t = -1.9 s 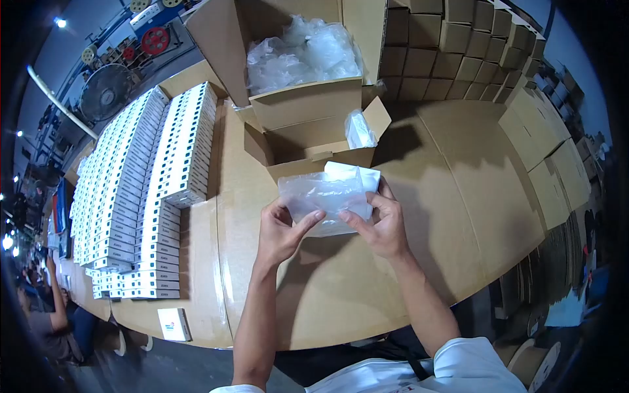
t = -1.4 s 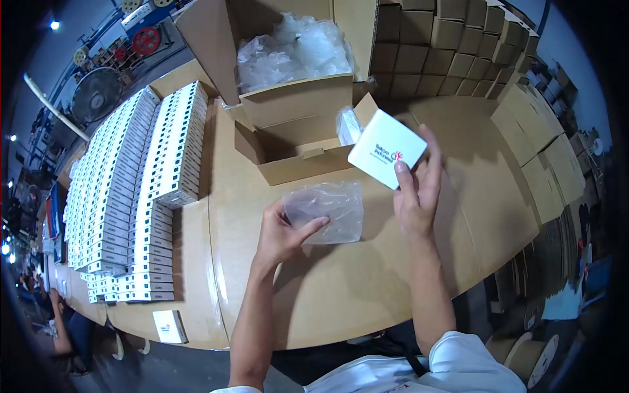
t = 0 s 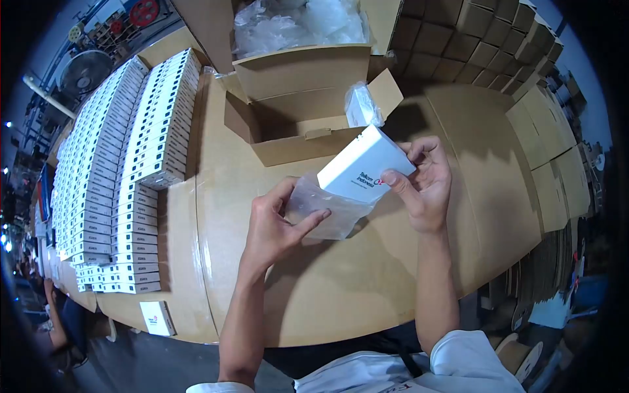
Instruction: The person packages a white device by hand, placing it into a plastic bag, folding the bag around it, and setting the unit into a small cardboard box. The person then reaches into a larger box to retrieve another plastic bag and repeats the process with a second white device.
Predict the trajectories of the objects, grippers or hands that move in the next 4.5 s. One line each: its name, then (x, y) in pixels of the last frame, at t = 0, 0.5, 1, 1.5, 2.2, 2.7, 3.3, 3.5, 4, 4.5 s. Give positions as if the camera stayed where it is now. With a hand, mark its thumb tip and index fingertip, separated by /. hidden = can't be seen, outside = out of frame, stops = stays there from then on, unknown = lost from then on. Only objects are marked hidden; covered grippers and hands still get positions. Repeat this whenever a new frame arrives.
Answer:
white square device: (366, 169) (351, 174) (321, 162) (329, 197) (324, 196) (331, 196) (329, 197) (332, 198) (348, 163) (365, 87)
clear plastic bag: (327, 211) (332, 210) (318, 205) (329, 194) (319, 195) (321, 193) (321, 196) (326, 199) (341, 161) (364, 81)
white square device: hidden hidden hidden hidden hidden hidden hidden hidden (136, 195) (149, 184)
left hand: (325, 216)/(314, 189) (332, 214)/(319, 181) (293, 177)/(303, 171) (283, 175)/(302, 157) (319, 195)/(313, 168) (312, 184)/(306, 191) (303, 182)/(281, 167) (324, 210)/(318, 180) (173, 175)/(165, 156) (154, 195)/(145, 178)
right hand: (382, 175)/(408, 156) (361, 173)/(382, 155) (339, 194)/(352, 137) (351, 181)/(348, 168) (343, 196)/(336, 182) (346, 184)/(350, 177) (347, 201)/(341, 179) (347, 202)/(343, 180) (375, 171)/(383, 142) (377, 103)/(388, 87)

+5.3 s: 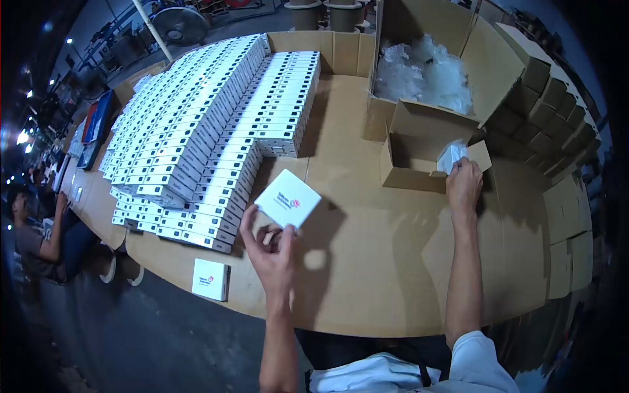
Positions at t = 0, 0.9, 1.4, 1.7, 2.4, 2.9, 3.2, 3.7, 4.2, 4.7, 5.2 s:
white square device: (288, 200) (307, 221) (380, 233) (435, 205) (452, 201) (427, 207) (430, 205) (442, 195) (443, 196) (454, 191) (440, 201)
clear plastic bag: hidden hidden hidden hidden (439, 26) (407, 212) (405, 219) (417, 215) (417, 207) (427, 219) (413, 205)
left hand: (287, 227)/(257, 208) (310, 249)/(272, 222) (368, 257)/(342, 229) (425, 115)/(420, 109) (427, 28)/(415, 16) (397, 232)/(387, 222) (384, 229)/(380, 223) (410, 208)/(403, 206) (402, 189)/(402, 192) (409, 196)/(408, 200) (388, 180)/(392, 190)
right hand: (456, 165)/(459, 165) (442, 184)/(447, 164) (401, 250)/(406, 211) (425, 223)/(428, 209) (435, 228)/(442, 208) (405, 234)/(415, 211) (424, 216)/(421, 213) (431, 210)/(431, 208) (433, 212)/(433, 216) (451, 206)/(445, 203) (432, 215)/(431, 220)

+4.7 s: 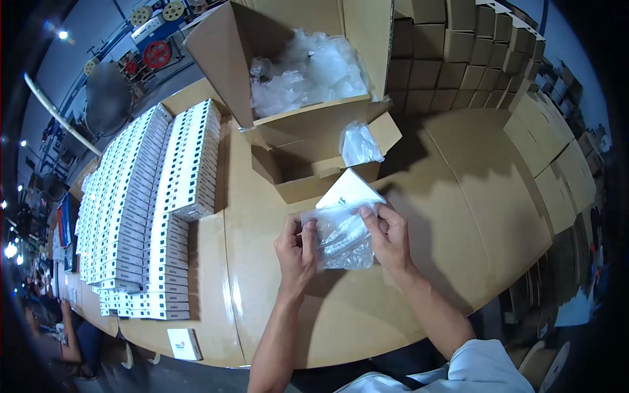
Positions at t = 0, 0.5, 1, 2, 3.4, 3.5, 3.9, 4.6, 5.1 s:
white square device: (351, 196) (346, 211) (352, 200) (350, 208) (364, 171) (365, 170) (361, 183) (365, 194) (370, 191)
clear plastic bag: (339, 236) (319, 227) (335, 222) (336, 239) (343, 235) (343, 236) (344, 236) (347, 238) (350, 236)
left hand: (308, 220)/(312, 222) (276, 213)/(289, 220) (326, 232)/(322, 223) (307, 221)/(312, 226) (347, 240)/(337, 227) stops
right hand: (362, 210)/(356, 209) (346, 228)/(351, 231) (354, 220)/(353, 217) (350, 229)/(354, 221) (379, 198)/(386, 173) (381, 195)/(389, 171) (368, 216)/(379, 186) (371, 217)/(380, 186) (377, 213)/(388, 187)

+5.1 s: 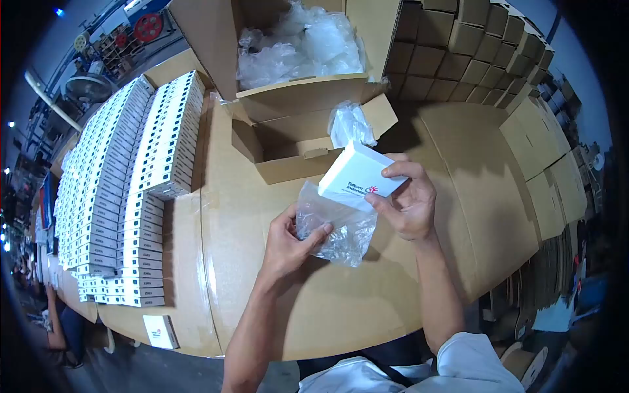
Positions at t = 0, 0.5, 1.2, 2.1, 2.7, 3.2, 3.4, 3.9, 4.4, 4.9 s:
white square device: (362, 177) (353, 187) (348, 192) (330, 212) (325, 212) (331, 218) (327, 219) (329, 211) (330, 214) (323, 221)
clear plastic bag: (335, 224) (338, 229) (342, 235) (329, 228) (323, 207) (326, 219) (323, 217) (319, 210) (320, 212) (318, 221)
left hand: (329, 226)/(322, 213) (328, 227)/(327, 224) (318, 214)/(320, 211) (293, 202)/(295, 201) (278, 205)/(281, 199) (321, 224)/(318, 223) (317, 217)/(311, 220) (312, 203)/(307, 210) (308, 207)/(291, 199) (315, 226)/(299, 195)
right hand: (368, 202)/(383, 175) (363, 208)/(372, 181) (356, 198)/(356, 169) (349, 211)/(346, 190) (346, 202)/(348, 175) (344, 222)/(337, 210) (342, 218)/(338, 209) (345, 228)/(336, 212) (341, 219)/(336, 200) (350, 222)/(338, 204)

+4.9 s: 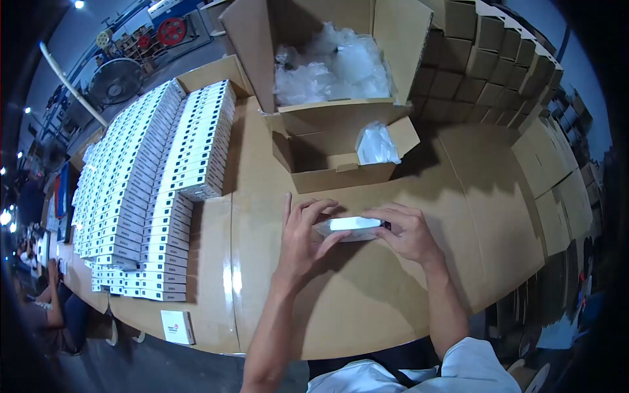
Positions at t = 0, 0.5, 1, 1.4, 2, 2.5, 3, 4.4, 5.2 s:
white square device: (350, 229) (376, 136) (360, 142) (357, 145) (363, 145) stops
clear plastic bag: (346, 229) (376, 130) (359, 139) (357, 143) (363, 143) stops
white square device: hidden (195, 198) (190, 194) (193, 202) (275, 234) (333, 225) (332, 224) (334, 226) (374, 203)
clear plastic bag: hidden hidden hidden hidden hidden hidden hidden (304, 53) (343, 235)
left hand: (345, 233)/(332, 204) (208, 200)/(190, 180) (208, 200)/(192, 184) (200, 207)/(191, 198) (277, 259)/(241, 238) (307, 65)/(304, 59) (313, 51)/(305, 52) (299, 51)/(297, 46) (324, 210)/(325, 215)
right hand: (375, 230)/(366, 213) (386, 159)/(394, 147) (369, 152)/(371, 141) (370, 153)/(371, 143) (279, 249)/(291, 208) (339, 241)/(326, 225) (339, 245)/(327, 234) (343, 246)/(332, 237) (373, 213)/(376, 227)

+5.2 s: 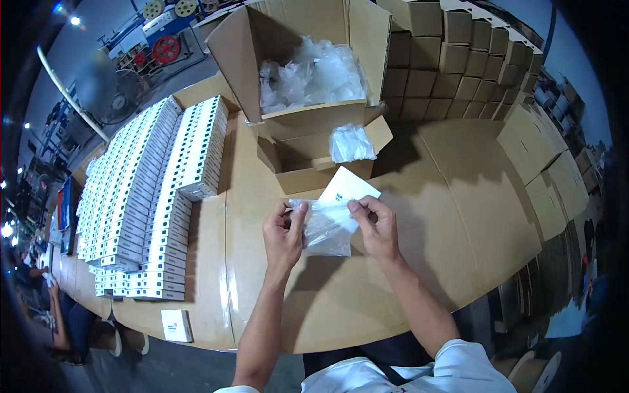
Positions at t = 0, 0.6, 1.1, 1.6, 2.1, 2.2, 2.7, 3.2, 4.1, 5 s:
white square device: (349, 195) (346, 199) (352, 189) (351, 196) (353, 190) (346, 211) (342, 202) (351, 192) (354, 186) (363, 201)
clear plastic bag: (322, 226) (336, 218) (309, 205) (325, 216) (327, 213) (319, 202) (318, 217) (325, 215) (340, 235) (338, 235)
left hand: (303, 204)/(305, 209) (292, 216)/(284, 192) (288, 210)/(293, 196) (309, 214)/(313, 213) (300, 210)/(310, 222) (293, 206)/(303, 215) (285, 205)/(293, 206) (319, 219)/(309, 204) (339, 237)/(330, 221) (338, 237)/(330, 219)
right hand: (348, 204)/(354, 217) (354, 201)/(348, 206) (335, 232)/(345, 192) (341, 214)/(349, 213) (346, 207)/(344, 205) (332, 225)/(336, 219) (337, 217)/(345, 213) (341, 215)/(349, 211) (361, 206)/(381, 178) (376, 210)/(383, 182)

